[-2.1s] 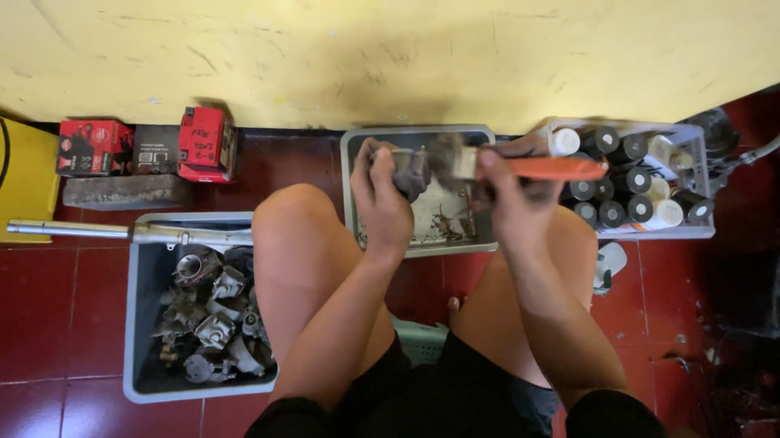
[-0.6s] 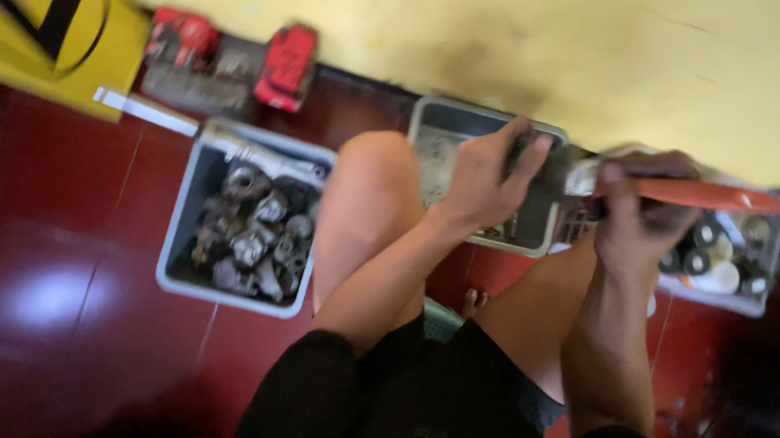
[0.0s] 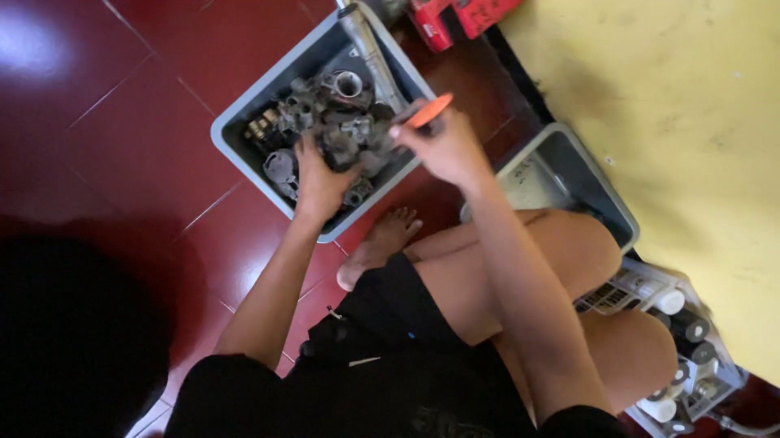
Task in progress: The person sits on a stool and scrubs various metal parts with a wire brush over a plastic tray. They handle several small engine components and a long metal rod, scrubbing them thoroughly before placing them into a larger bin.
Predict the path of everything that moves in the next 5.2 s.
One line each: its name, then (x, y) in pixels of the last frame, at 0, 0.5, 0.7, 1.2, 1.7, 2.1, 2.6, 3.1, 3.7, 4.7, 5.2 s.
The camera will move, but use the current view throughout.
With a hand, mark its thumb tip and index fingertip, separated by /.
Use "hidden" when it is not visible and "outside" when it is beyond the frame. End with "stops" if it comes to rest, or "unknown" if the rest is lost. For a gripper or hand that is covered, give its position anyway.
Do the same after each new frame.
orange-handled brush: (412, 123) (373, 133) (363, 124) (404, 130) (609, 245) (760, 330) outside outside outside (761, 385) outside
small dark metal engine part: (340, 148) (326, 143) (330, 133) hidden hidden hidden hidden hidden hidden hidden hidden
gray metal carburetor body: hidden hidden hidden hidden (658, 294) (656, 264) (574, 210) (567, 215) (681, 271) (674, 266) (660, 280)
thin red tool: hidden hidden hidden hidden (719, 309) hidden hidden hidden outside hidden hidden
left hand: (364, 163)/(328, 133) (346, 161)/(315, 120) (349, 153)/(309, 122) (349, 174)/(302, 150) (618, 210)/(620, 187) (677, 289)/(670, 270) (577, 235)/(579, 197) (598, 217)/(576, 210) (719, 278)/(739, 295) (711, 290)/(700, 268) (708, 273)/(739, 271)
right hand: (388, 133)/(398, 123) (360, 139)/(357, 126) (354, 131)/(350, 113) (384, 126)/(386, 126) outside outside/(776, 343) outside outside outside (748, 360)/(755, 363) outside

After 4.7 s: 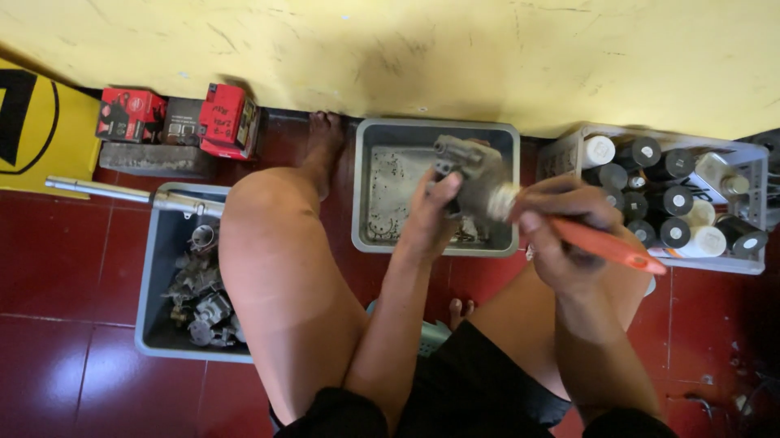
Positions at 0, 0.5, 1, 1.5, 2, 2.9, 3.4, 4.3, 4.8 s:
orange-handled brush: (555, 223) (626, 188) (637, 194) (633, 205) (550, 204) (593, 209) (606, 191) (620, 162) (620, 183)
gray metal carburetor body: (463, 173) (452, 197) (480, 179) (464, 173) (463, 173) (427, 183) (456, 213) (481, 177) (441, 182)
thin red tool: hidden hidden (540, 197) hidden hidden hidden (514, 227) (552, 199) hidden
left hand: (455, 183)/(473, 160) (429, 177)/(469, 147) (447, 171)/(477, 147) (424, 152)/(469, 133) (440, 155)/(470, 124) (383, 156)/(436, 139) (424, 204)/(457, 179) (446, 177)/(457, 150) (396, 163)/(441, 137)
right hand: (525, 212)/(534, 209) (613, 176)/(628, 176) (627, 179)/(646, 184) (631, 192)/(645, 192) (531, 198)/(546, 184) (577, 215)/(567, 199) (618, 183)/(604, 188) (629, 163)/(620, 144) (612, 165)/(616, 166)

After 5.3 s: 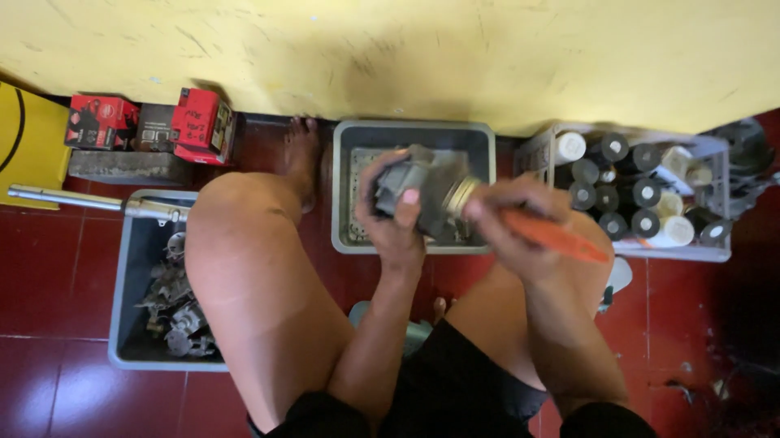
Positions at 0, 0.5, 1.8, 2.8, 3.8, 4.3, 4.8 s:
orange-handled brush: (506, 219) (515, 208) (530, 156) (544, 173) (518, 233) (519, 240) (492, 208)
gray metal carburetor body: (408, 186) (416, 179) (421, 171) (422, 196) (403, 180) (395, 182) (409, 159)
left hand: (411, 187)/(398, 156) (416, 175)/(404, 143) (421, 165)/(397, 130) (381, 174)/(429, 143) (359, 151)/(389, 144) (347, 158)/(389, 138) (366, 152)/(400, 142)
right hand: (464, 201)/(477, 195) (479, 199)/(490, 196) (531, 149)/(510, 141) (517, 177)/(520, 162) (485, 219)/(480, 200) (478, 224)/(472, 221) (465, 212)/(470, 187)

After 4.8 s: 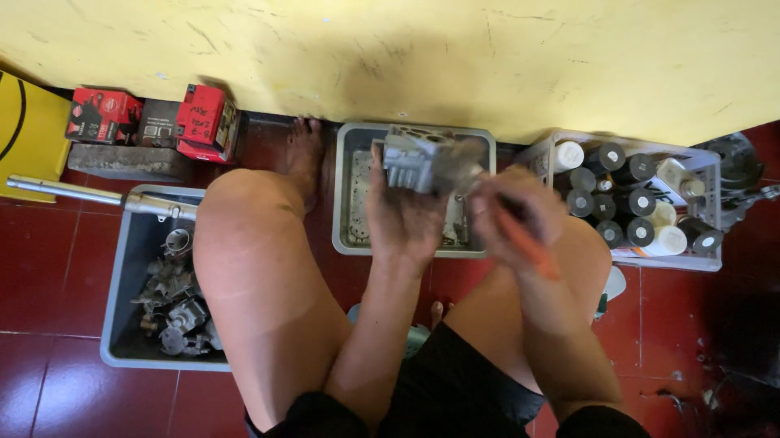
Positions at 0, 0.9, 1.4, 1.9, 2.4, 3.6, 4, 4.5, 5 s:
orange-handled brush: (497, 209) (503, 204) (516, 216) (514, 202) (547, 164) (565, 181) (504, 209) (591, 156) (466, 199)
gray metal carburetor body: (417, 159) (414, 145) (407, 168) (402, 171) (408, 172) (414, 173) (441, 179) (418, 165) (420, 168)
left hand: (376, 150)/(407, 143) (413, 153)/(376, 153) (404, 162)/(389, 137) (404, 165)/(381, 144) (414, 162)/(393, 142) (441, 171)/(420, 142) (452, 178)/(444, 143) (376, 146)/(414, 126) (382, 149)/(423, 144)
right hand: (471, 212)/(477, 188) (470, 192)/(473, 187) (488, 198)/(510, 182) (487, 183)/(514, 170) (540, 153)/(542, 133) (533, 171)/(544, 175) (471, 193)/(487, 195) (583, 130)/(587, 145) (441, 195)/(451, 178)

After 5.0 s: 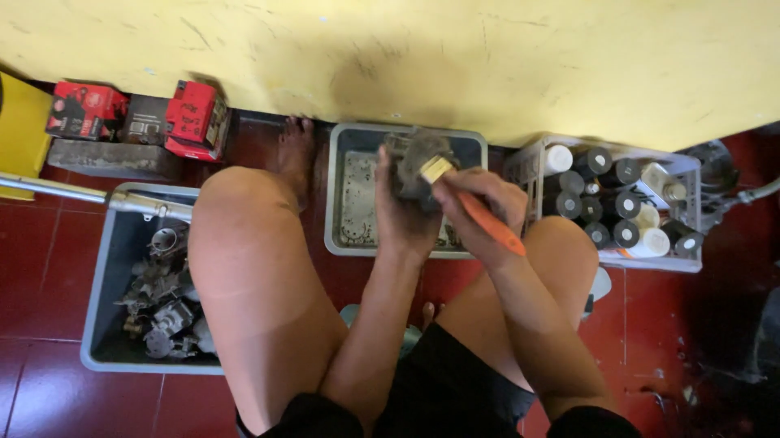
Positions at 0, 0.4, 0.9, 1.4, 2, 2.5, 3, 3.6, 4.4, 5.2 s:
orange-handled brush: (461, 197) (504, 199) (531, 197) (495, 182) (522, 152) (359, 159) (384, 152) (493, 128) hidden hidden
gray metal carburetor body: (414, 167) (383, 151) (383, 148) (399, 163) (243, 131) (323, 153) (338, 178) hidden hidden hidden
left hand: (377, 147)/(417, 142) (322, 147)/(363, 120) (341, 138)/(374, 122) (391, 165)/(366, 140) (264, 157)/(213, 111) (332, 170)/(316, 139) (340, 184)/(321, 160) (66, 238)/(13, 236) (336, 214)/(316, 202) (340, 209)/(323, 198)
right hand: (436, 193)/(446, 177) (475, 182)/(489, 201) (498, 172)/(503, 181) (478, 158)/(483, 170) (476, 146)/(483, 134) (361, 177)/(364, 168) (372, 161)/(374, 148) (482, 112)/(499, 141) (485, 227)/(500, 223) (481, 228)/(497, 221)

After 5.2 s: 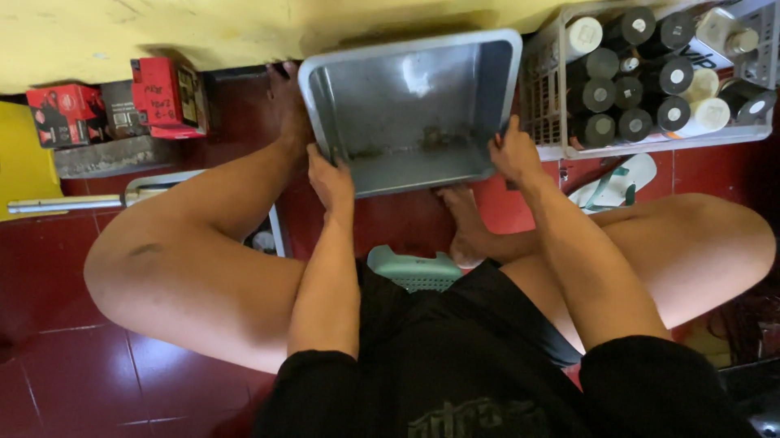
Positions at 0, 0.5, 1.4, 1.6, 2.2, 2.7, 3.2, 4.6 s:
orange-handled brush: hidden hidden hidden hidden (410, 69) (38, 245) (125, 241) (442, 212)
gray plastic tray: (409, 113) (424, 106) (412, 111) (411, 107) (393, 125) stops
long silver fork tube: (132, 200) (132, 200) (132, 200) (132, 200) (132, 200) (132, 200) (121, 209) outside
left hand: (335, 158)/(314, 150) (392, 133)/(370, 128) (343, 134)/(326, 132) (337, 140)/(323, 139) (222, 246)/(158, 194) (95, 287)/(102, 278) (73, 203)/(92, 195) (394, 174)/(401, 97)
right hand: (492, 142)/(510, 129) (493, 148)/(500, 154) (492, 138)/(511, 130) (493, 138)/(511, 129) (369, 45)/(378, 40) (33, 260)/(50, 253) (129, 252)/(109, 247) (344, 242)/(386, 208)

